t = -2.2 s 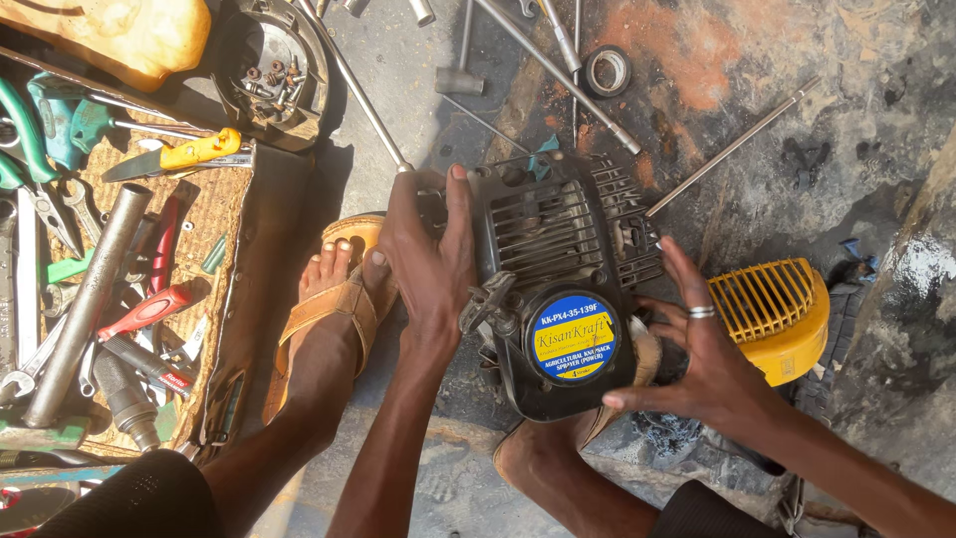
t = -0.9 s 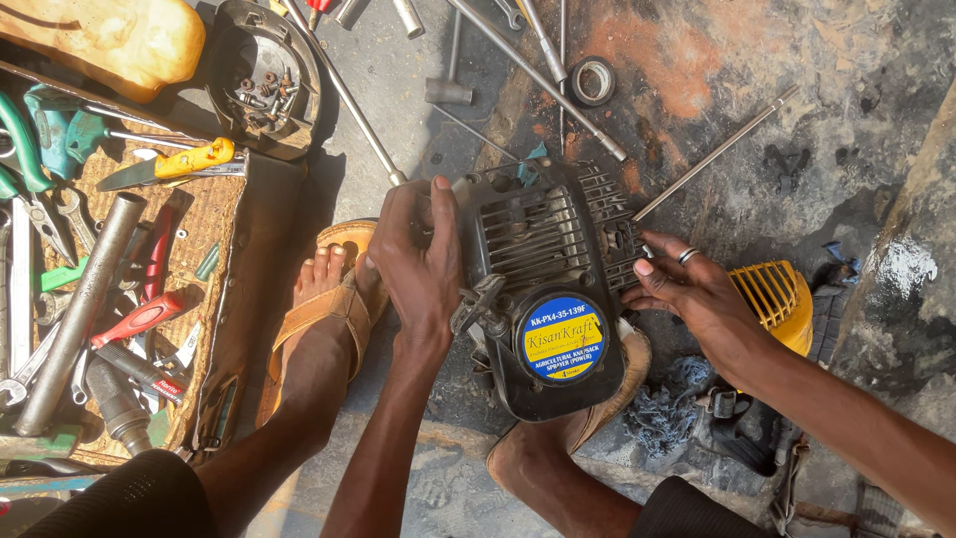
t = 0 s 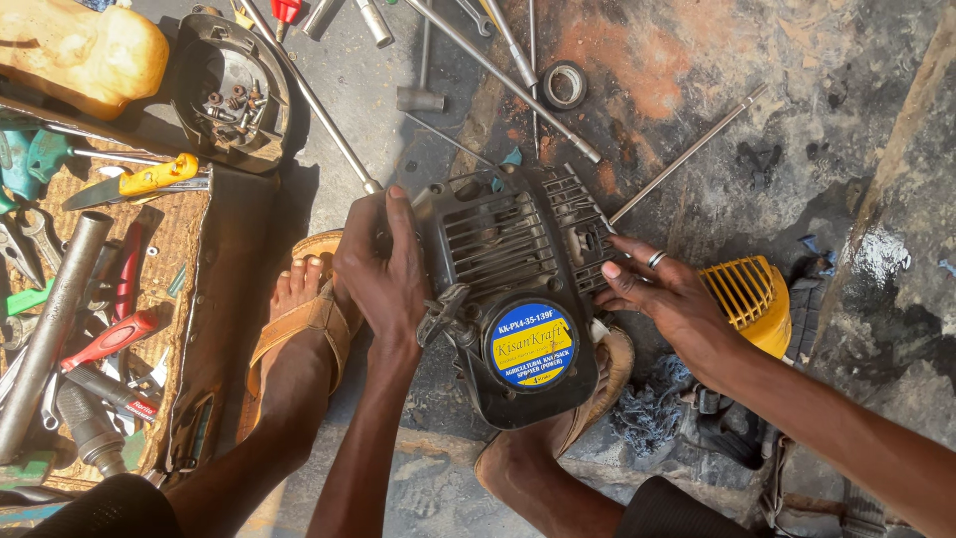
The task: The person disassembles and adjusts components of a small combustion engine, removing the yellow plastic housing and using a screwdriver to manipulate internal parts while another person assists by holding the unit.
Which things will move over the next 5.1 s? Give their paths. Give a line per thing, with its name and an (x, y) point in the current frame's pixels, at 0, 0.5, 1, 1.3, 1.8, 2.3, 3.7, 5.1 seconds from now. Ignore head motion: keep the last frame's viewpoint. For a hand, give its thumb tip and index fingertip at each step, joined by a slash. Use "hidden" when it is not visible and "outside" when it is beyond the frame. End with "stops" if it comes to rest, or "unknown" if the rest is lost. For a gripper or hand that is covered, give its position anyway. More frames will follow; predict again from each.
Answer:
black engine with blue and yellow label: (515, 293) (517, 291) (512, 293) (518, 291) (519, 291) (516, 287) (515, 281) (534, 269)
left hand: (394, 195)/(399, 204) (399, 194)/(403, 203) (395, 197)/(400, 201) (402, 199)/(405, 201) (405, 203)/(408, 205) (403, 203)/(405, 206) (407, 196)/(404, 214) (418, 188)/(410, 185)
right hand: (609, 272)/(611, 242) (614, 269)/(613, 240) (611, 272)/(610, 244) (613, 271)/(613, 244) (614, 272)/(613, 243) (613, 269)/(610, 240) (611, 262)/(608, 233) (614, 238)/(619, 220)

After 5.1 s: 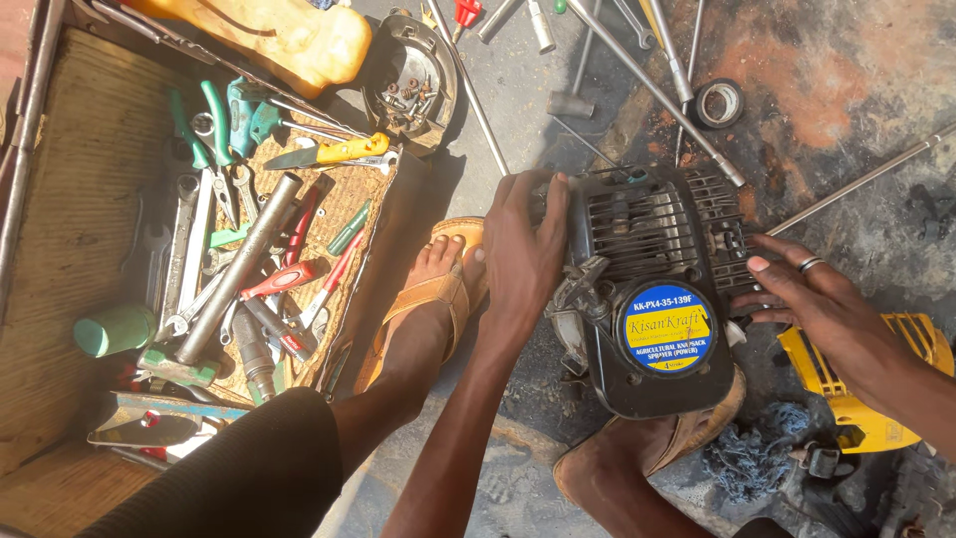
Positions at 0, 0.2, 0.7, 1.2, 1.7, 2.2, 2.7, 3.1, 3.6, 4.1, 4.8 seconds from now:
small metal screw: hidden hidden hidden hidden hidden hidden (834, 217) (759, 249) hidden hidden hidden
left hand: (561, 178)/(548, 178) (529, 126)/(516, 119) (423, 26)/outside (415, 75)/(428, 48) (401, 75)/(414, 50) (723, 76)/(709, 71) (633, 136)/(636, 106) (303, 157)/(300, 108) (423, 146)/(418, 105) (390, 96)/(415, 91) (409, 109)/(421, 95)
right hand: (749, 260)/(753, 245) (795, 243)/(789, 225) (816, 225)/(815, 207) (807, 233)/(805, 222) (805, 249)/(796, 242) (834, 154)/(786, 161) (806, 180)/(781, 208) (765, 264)/(742, 257) (786, 270)/(778, 273) (747, 265)/(736, 263) (689, 233)/(671, 240)

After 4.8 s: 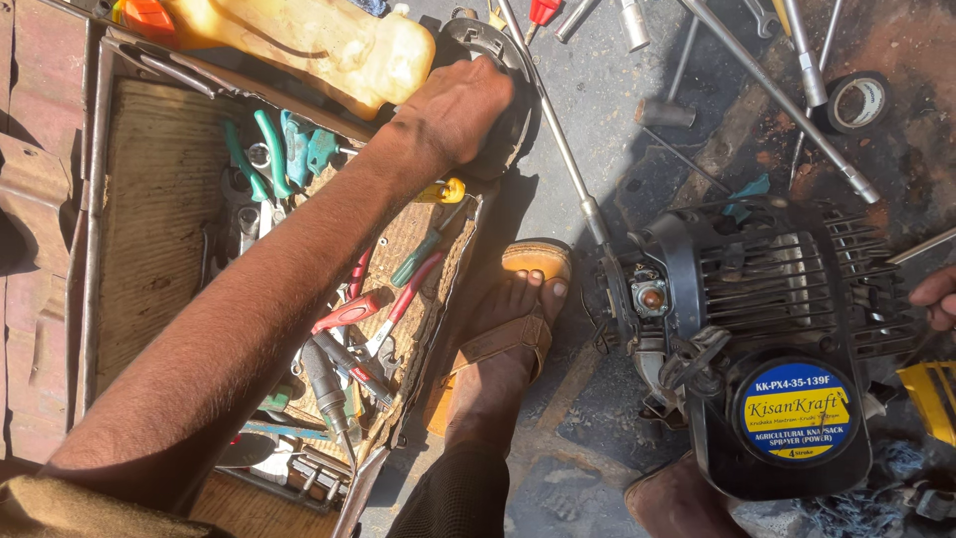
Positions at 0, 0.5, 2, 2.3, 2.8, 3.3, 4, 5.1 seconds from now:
small metal screw: hidden hidden (938, 460) (931, 455) outside (909, 350) (853, 361) (833, 343)
left hand: (474, 126)/(488, 109) (483, 119)/(491, 86) (774, 514)/(806, 490) (771, 516)/(806, 499) (778, 508)/(814, 490) (756, 522)/(796, 513) (683, 510)/(698, 500) (680, 507)/(704, 502)
right hand: (822, 286)/(793, 288) (951, 293)/(939, 281) (908, 484)/(907, 454) (899, 478)/(901, 448) outside (934, 369)/(914, 344) (890, 389)/(870, 359) (908, 394)/(870, 353)

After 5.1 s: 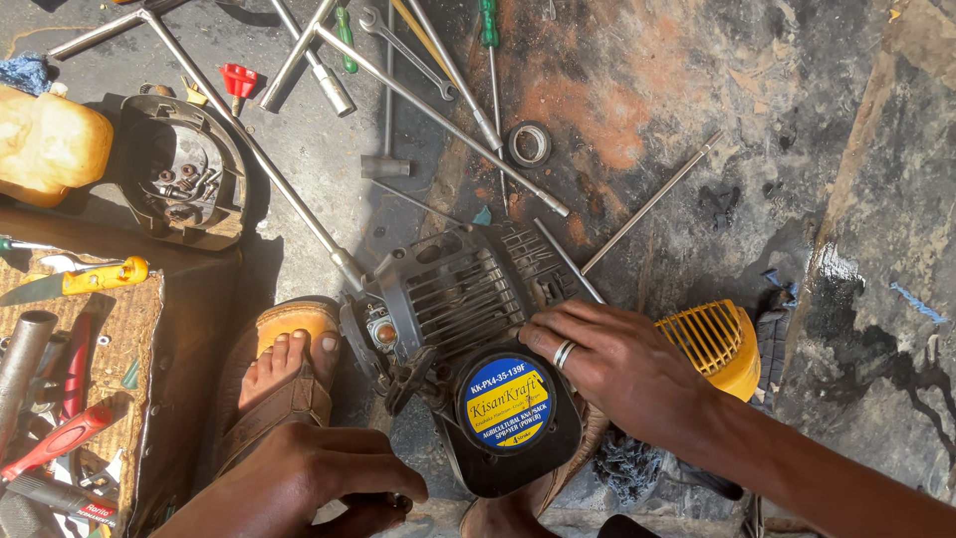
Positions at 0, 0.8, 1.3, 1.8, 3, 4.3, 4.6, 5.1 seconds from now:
small metal screw: hidden (489, 387) (546, 361) (542, 355) (542, 387) (509, 446) stops
left hand: (388, 520)/(406, 506) (468, 410)/(467, 388) (434, 417)/(474, 394) (431, 382)/(462, 391) (433, 354)/(443, 342) (465, 470)/(454, 488) (465, 467)/(458, 493) (471, 473)/(456, 497)
right hand: (566, 355)/(532, 333) (508, 432)/(491, 381) (562, 383)/(541, 362) (565, 378)/(546, 355) (555, 411)/(535, 378) (538, 489)/(512, 457) (529, 483)/(510, 452) (528, 483)/(510, 454)

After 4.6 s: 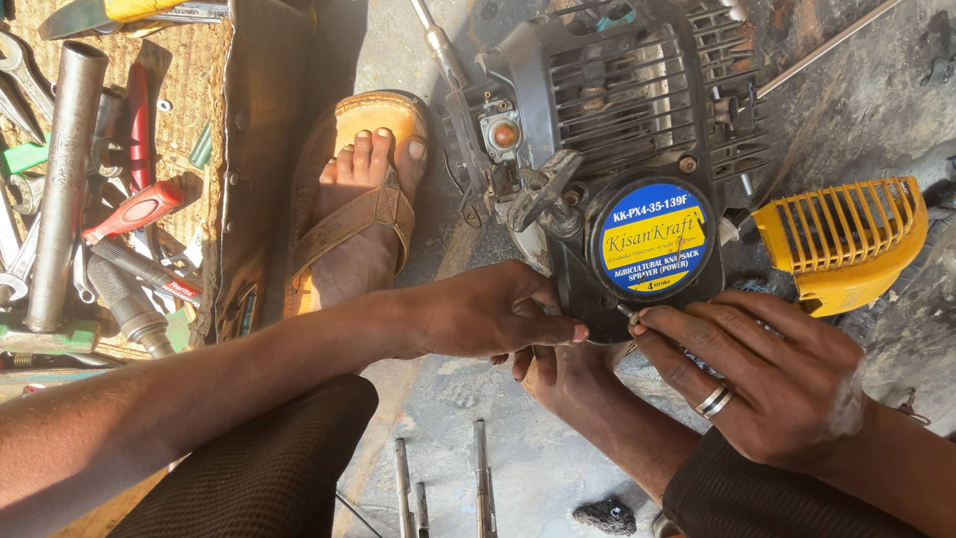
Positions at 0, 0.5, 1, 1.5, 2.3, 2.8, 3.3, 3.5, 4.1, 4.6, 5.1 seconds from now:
small metal screw: (629, 317) (627, 318) (624, 323) (622, 325) (607, 325) (605, 326) (606, 331) (606, 330) (607, 312) stops
left hand: (586, 335)/(560, 358) (585, 341)/(551, 360) (582, 351)/(584, 336) (579, 358)/(571, 343) (576, 360)/(573, 348) (576, 365)/(573, 352) (580, 369)/(568, 357) (581, 370)/(570, 359) (580, 368)/(555, 354) (501, 399)/(500, 389) (456, 373)/(493, 372)
right hand: (665, 367)/(647, 329) (661, 367)/(644, 331) (663, 373)/(640, 337) (658, 379)/(640, 340) (650, 393)/(619, 338) (651, 397)/(615, 346) (645, 399)/(613, 351) (648, 398)/(615, 348) (729, 252)/(740, 230) (770, 176)/(768, 153) (748, 9)/outside

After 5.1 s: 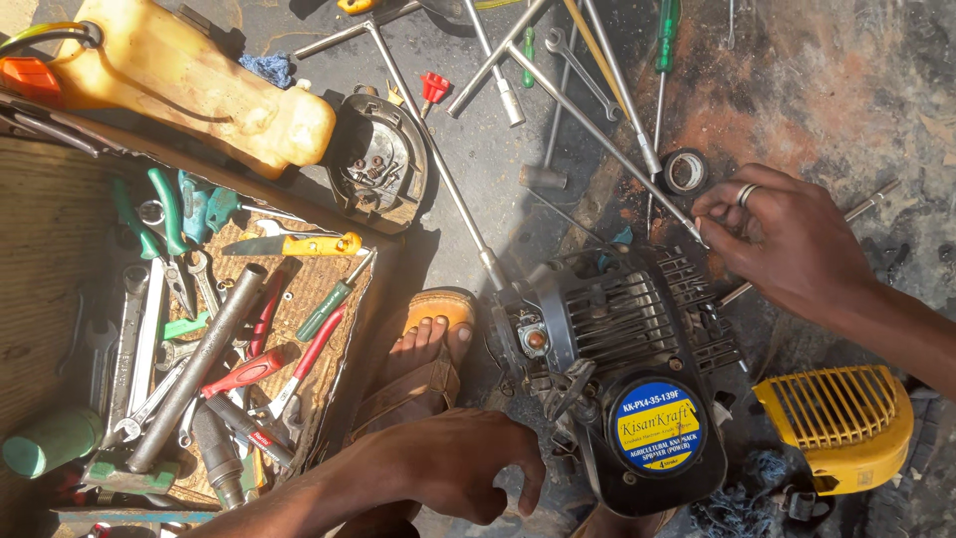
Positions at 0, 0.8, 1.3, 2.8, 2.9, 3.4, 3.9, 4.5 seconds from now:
yellow T-handle screwdriver: (356, 4) (416, 9) (454, 12) (774, 334) (775, 334) (775, 343) (778, 366) (740, 368)
left hand: (492, 509)/(524, 510) (379, 40)/outside (415, 52)/(448, 5) (710, 360)/(734, 341) (708, 359)/(732, 340) (686, 355)/(727, 339) (672, 353)/(736, 344) (658, 360)/(709, 351)
right hand: (708, 229)/(709, 217) (670, 239)/(665, 225) (710, 262)/(708, 247) (772, 368)/(768, 308) (771, 368)/(764, 306) (779, 380)/(762, 302) (827, 420)/(769, 328) (752, 405)/(743, 370)

